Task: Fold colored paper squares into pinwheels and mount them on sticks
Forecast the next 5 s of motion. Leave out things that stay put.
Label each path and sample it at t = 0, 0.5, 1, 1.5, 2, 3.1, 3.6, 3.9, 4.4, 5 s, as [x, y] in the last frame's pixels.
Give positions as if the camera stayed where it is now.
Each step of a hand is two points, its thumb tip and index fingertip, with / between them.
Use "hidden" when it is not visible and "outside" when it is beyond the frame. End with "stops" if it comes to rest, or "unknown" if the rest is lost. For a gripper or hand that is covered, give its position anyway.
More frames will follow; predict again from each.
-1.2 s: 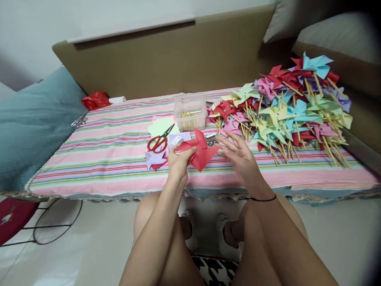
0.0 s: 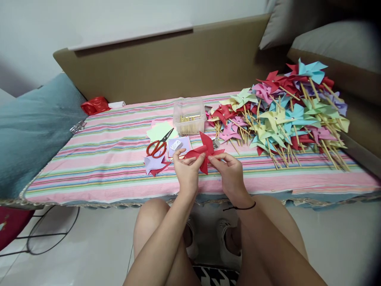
red paper pinwheel: [207, 152] [207, 152] [207, 152] [206, 152] [207, 154] [208, 165] [207, 164] [207, 164] [208, 165] [211, 164]
left hand: [205, 154]/[185, 151] [205, 154]/[186, 151] [205, 154]/[185, 152] [204, 154]/[184, 153] [207, 154]/[187, 154] [209, 161]/[192, 151] [208, 159]/[190, 152] [209, 159]/[190, 153] [210, 160]/[192, 154] [212, 163]/[195, 151]
right hand: [209, 157]/[213, 159] [209, 158]/[214, 162] [208, 158]/[213, 162] [207, 158]/[213, 159] [210, 156]/[225, 145] stops

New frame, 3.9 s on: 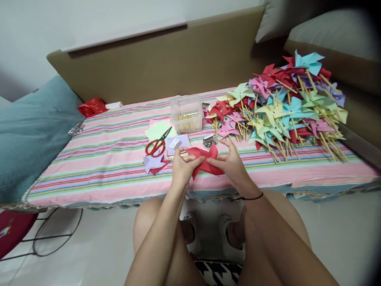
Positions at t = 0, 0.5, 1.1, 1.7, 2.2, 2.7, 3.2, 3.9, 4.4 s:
red paper pinwheel: [205, 160] [207, 162] [209, 161] [207, 160] [209, 161] [174, 147] [169, 143] [170, 142] [174, 142]
left hand: [206, 156]/[188, 150] [207, 157]/[190, 151] [210, 160]/[193, 149] [207, 161]/[191, 151] [209, 161]/[193, 149] [173, 145]/[164, 142] [165, 141]/[161, 137] [167, 140]/[160, 139] [171, 141]/[161, 139]
right hand: [208, 159]/[219, 141] [208, 159]/[218, 141] [210, 158]/[220, 141] [210, 160]/[220, 140] [209, 161]/[220, 141] [211, 138]/[211, 140] unknown

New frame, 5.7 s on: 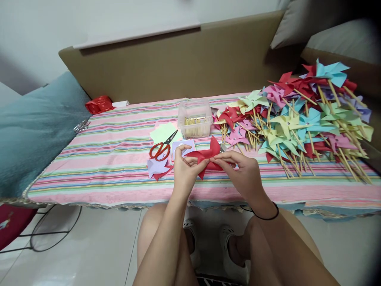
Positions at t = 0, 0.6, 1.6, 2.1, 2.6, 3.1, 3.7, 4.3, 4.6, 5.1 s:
right hand: [216, 160]/[214, 161] [216, 159]/[211, 160] [214, 159]/[212, 162] [213, 159]/[212, 159] [214, 159]/[213, 160] [214, 159]/[214, 160] [213, 161]/[231, 133] [214, 162]/[234, 130] [214, 160]/[235, 130] [215, 161]/[233, 133]

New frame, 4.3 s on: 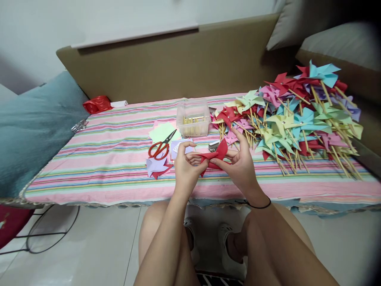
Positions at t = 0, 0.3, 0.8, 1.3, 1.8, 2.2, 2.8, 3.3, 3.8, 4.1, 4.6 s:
red paper pinwheel: [213, 156] [213, 159] [213, 156] [208, 156] [179, 150] [187, 150] [192, 147] [189, 145] [197, 152] [205, 158] [206, 155]
thin wooden stick: hidden hidden hidden hidden hidden hidden hidden [190, 109] [213, 153] [217, 155] [216, 154]
left hand: [209, 161]/[195, 147] [209, 162]/[195, 150] [211, 159]/[196, 148] [207, 155]/[191, 147] [176, 144]/[168, 144] [182, 146]/[171, 149] [184, 141]/[177, 144] [183, 138]/[174, 137] [193, 144]/[181, 135] [201, 151]/[191, 138] [202, 149]/[191, 133]
right hand: [211, 158]/[231, 128] [212, 157]/[232, 128] [213, 158]/[230, 131] [216, 153]/[225, 134] [195, 115]/[195, 115] [186, 124]/[189, 122] [186, 125]/[189, 125] [188, 110]/[189, 114] [214, 151]/[208, 155] [218, 153]/[215, 161] [219, 153]/[218, 167]

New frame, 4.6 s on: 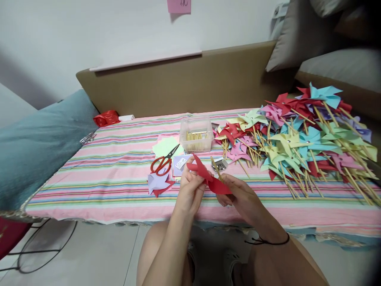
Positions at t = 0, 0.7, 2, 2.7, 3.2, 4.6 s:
red paper pinwheel: [210, 178] [203, 181] [198, 184] [197, 184] [197, 186] [196, 189]
thin wooden stick: [220, 177] [215, 179] [215, 184] [215, 184] [214, 186] [214, 189]
left hand: [206, 173]/[195, 153] [203, 177]/[185, 153] [196, 176]/[180, 157] [196, 177]/[180, 155] [197, 179]/[179, 153] [192, 175]/[181, 158]
right hand: [223, 176]/[222, 192] [222, 184]/[217, 190] [221, 188]/[212, 188] [219, 188]/[211, 185] [220, 189]/[209, 185] [221, 191]/[208, 188]

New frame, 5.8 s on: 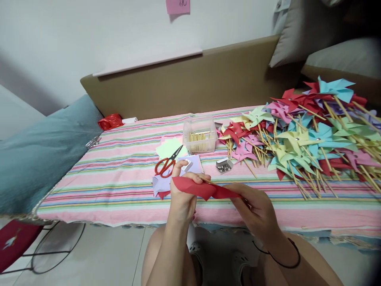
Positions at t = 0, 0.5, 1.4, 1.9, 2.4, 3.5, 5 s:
red paper pinwheel: [202, 190] [202, 188] [202, 191] [201, 191] [202, 192] [203, 192] [194, 205]
thin wooden stick: [219, 187] [218, 187] [219, 190] [219, 189] [219, 192] [220, 192] [218, 203]
left hand: [201, 182]/[186, 164] [201, 185]/[181, 162] [199, 183]/[180, 158] [200, 187]/[180, 161] [201, 186]/[183, 161] [199, 187]/[182, 161] [189, 179]/[182, 160]
right hand: [230, 193]/[219, 191] [229, 193]/[217, 191] [230, 194]/[218, 191] [231, 194]/[216, 189] [231, 196]/[217, 190] [231, 197]/[217, 192] [226, 207]/[215, 198]

